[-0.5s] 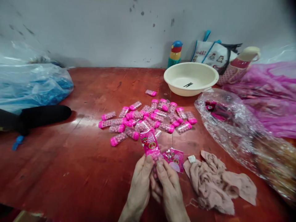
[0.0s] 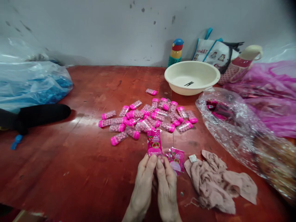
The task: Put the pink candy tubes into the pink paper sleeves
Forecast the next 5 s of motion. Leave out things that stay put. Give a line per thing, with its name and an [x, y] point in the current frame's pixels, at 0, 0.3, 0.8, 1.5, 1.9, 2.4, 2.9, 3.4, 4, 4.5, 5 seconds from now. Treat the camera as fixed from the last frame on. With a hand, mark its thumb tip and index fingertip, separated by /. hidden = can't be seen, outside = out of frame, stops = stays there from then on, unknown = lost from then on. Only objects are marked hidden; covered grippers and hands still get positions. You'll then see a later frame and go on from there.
pink candy tube: [157, 162] [155, 161] [150, 160] [150, 165] [146, 160] [138, 160] [90, 178] stops
pink printed sleeve: [154, 142] [152, 142] [144, 146] [144, 153] [141, 151] [136, 156] [91, 177] stops
pink printed sleeve: [167, 157] [167, 157] [167, 157] [167, 157] [167, 157] [167, 157] [167, 157] [167, 157] [162, 157] [159, 153] [160, 157]
left hand: [154, 157]/[159, 152] [150, 151]/[158, 150] [146, 149]/[153, 145] [149, 155]/[154, 148] [145, 154]/[152, 151] [137, 158]/[144, 156] unknown
right hand: [158, 162]/[153, 158] [157, 162]/[152, 161] [149, 166]/[150, 156] [149, 174]/[152, 160] [145, 167]/[140, 166] [141, 167]/[140, 172] [201, 178]/[201, 174] [180, 162]/[183, 156] [177, 162]/[171, 155] [163, 155]/[160, 160] [164, 154]/[161, 166]

